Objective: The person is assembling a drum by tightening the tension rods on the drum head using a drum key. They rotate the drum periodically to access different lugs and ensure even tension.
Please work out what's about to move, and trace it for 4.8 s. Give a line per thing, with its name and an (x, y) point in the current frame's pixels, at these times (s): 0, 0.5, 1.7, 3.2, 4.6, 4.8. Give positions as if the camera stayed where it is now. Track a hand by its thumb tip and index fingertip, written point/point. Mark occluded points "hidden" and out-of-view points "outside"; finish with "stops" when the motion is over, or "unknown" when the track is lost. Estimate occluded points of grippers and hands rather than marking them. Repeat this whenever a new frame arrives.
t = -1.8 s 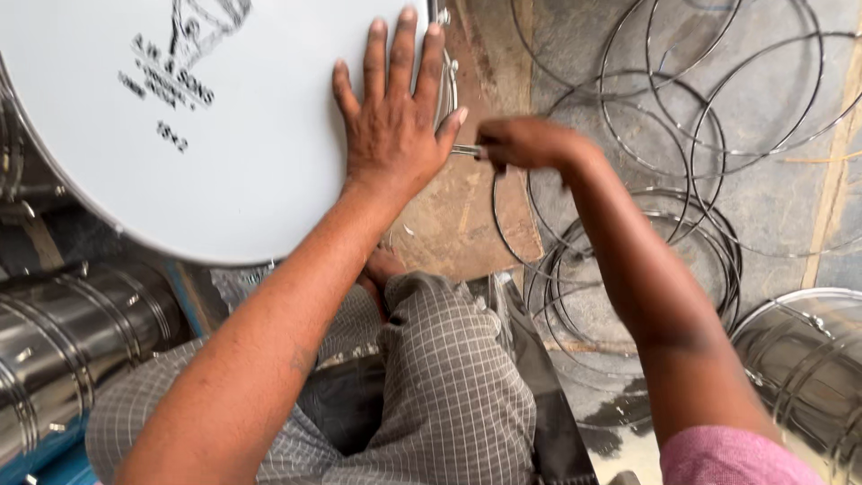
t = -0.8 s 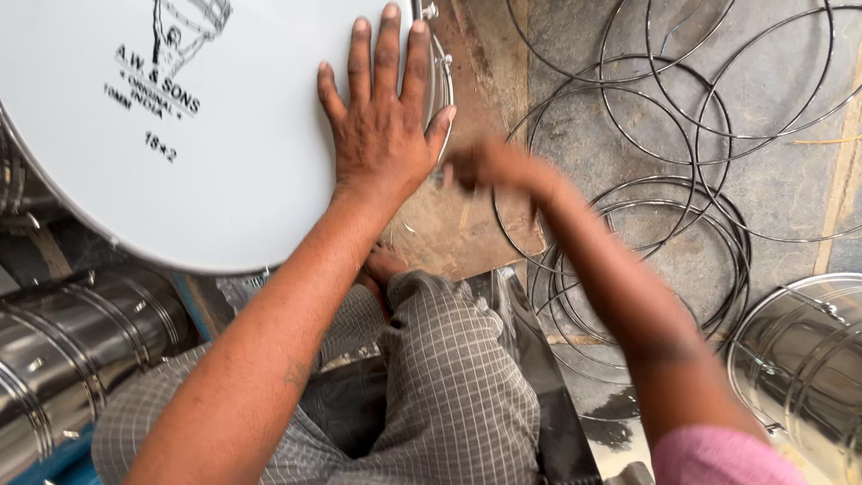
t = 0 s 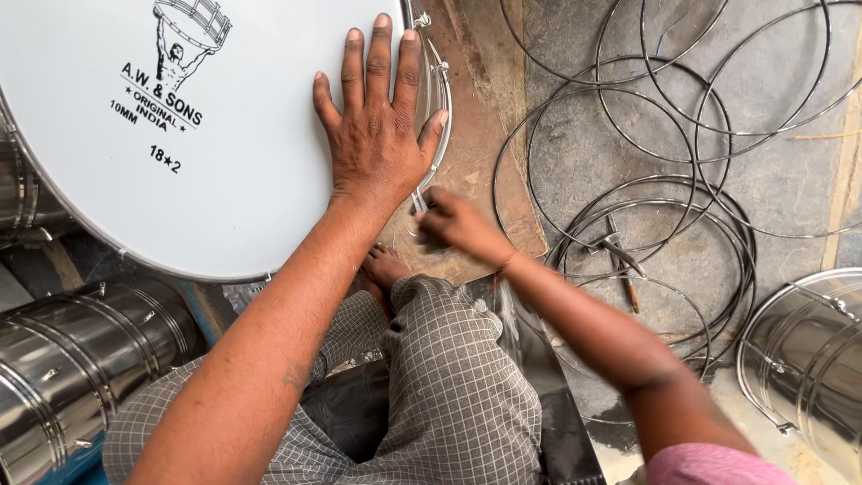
large steel drum with white printed head: (209, 84) (200, 103) (196, 95) (178, 104) (204, 102) (203, 107)
small metal wrench (drum key): (422, 209) (453, 183) (407, 226) (482, 158) (426, 236) (450, 196)
left hand: (442, 117)/(409, 39) (439, 121)/(407, 45) (437, 115)/(406, 40) (426, 98)/(378, 37) (430, 166)/(406, 104) (430, 166)/(395, 98)
right hand: (422, 216)/(419, 214) (461, 196)/(465, 195) (404, 232)/(413, 227) (491, 168)/(499, 172) (423, 213)/(422, 202) (453, 201)/(449, 200)

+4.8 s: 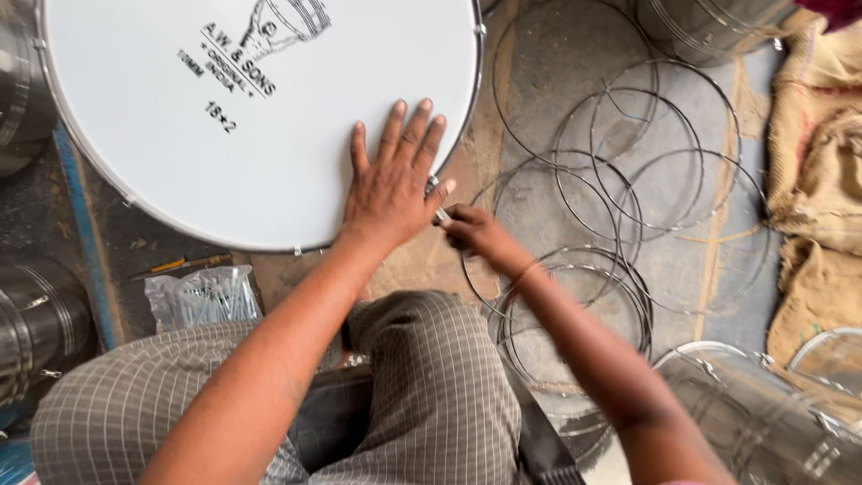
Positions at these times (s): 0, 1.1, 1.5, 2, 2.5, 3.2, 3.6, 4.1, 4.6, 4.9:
large steel drum with white printed head: (261, 67) (274, 73) (277, 58) (274, 63) (280, 54) (270, 57) (274, 64) (270, 50) stops
small metal wrench (drum key): (443, 218) (424, 236) (478, 130) (403, 247) (459, 187) (438, 207) (451, 203) (432, 214) (444, 218) (404, 241)
right hand: (446, 223)/(440, 222) (421, 235)/(421, 236) (478, 141)/(477, 142) (409, 228)/(411, 217) (458, 189)/(461, 198) (441, 207)/(437, 206) (450, 226)/(449, 225) (434, 216)/(426, 211) (448, 228)/(448, 227) (411, 220)/(410, 217)

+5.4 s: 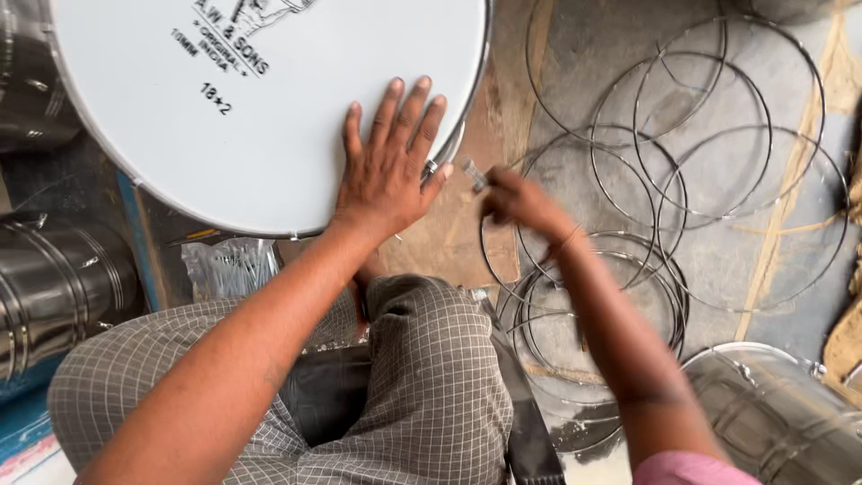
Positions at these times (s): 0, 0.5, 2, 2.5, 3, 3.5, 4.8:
large steel drum with white printed head: (267, 54) (266, 45) (271, 44) (271, 27) (270, 33) (266, 28) (334, 67)
small metal wrench (drum key): (475, 176) hidden (405, 236) (468, 163) (401, 235) (442, 192) (522, 172)
left hand: (446, 170)/(437, 102) (446, 169)/(438, 101) (446, 167)/(436, 99) (451, 169)/(442, 97) (446, 165)/(438, 95) (448, 162)/(439, 90) (308, 212)/(232, 160)
right hand: (479, 196)/(476, 198) (504, 185)/(495, 192) (419, 209)/(419, 198) (477, 159)/(480, 166) (415, 212)/(416, 199) (441, 202)/(437, 198) (490, 172)/(511, 181)

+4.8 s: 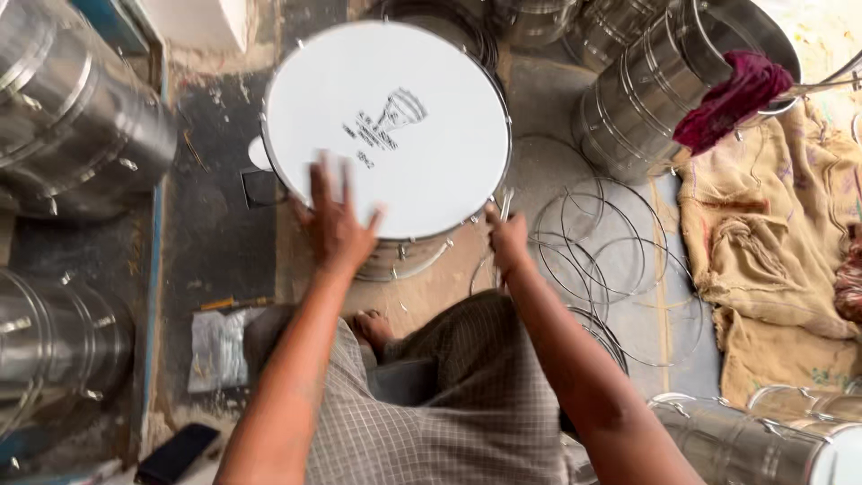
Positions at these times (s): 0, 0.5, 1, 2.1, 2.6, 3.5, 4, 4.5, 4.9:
large steel drum with white printed head: (387, 137) (379, 138) (349, 113) (362, 109) stops
small metal wrench (drum key): (505, 205) (498, 198) (489, 221) (452, 225) (420, 265) (428, 252) (452, 219) (445, 229) (427, 262)
left hand: (373, 213)/(338, 166) (296, 198)/(283, 199) (389, 209)/(368, 207) (455, 214)/(452, 159) (454, 211)/(450, 156) stops
right hand: (485, 204)/(496, 214) (480, 203)/(495, 206) (491, 229)/(489, 225) (457, 222)/(461, 232) (427, 254)/(423, 250) (426, 248)/(426, 240) (459, 219)/(462, 226) (442, 238)/(440, 243) (426, 251)/(422, 252)

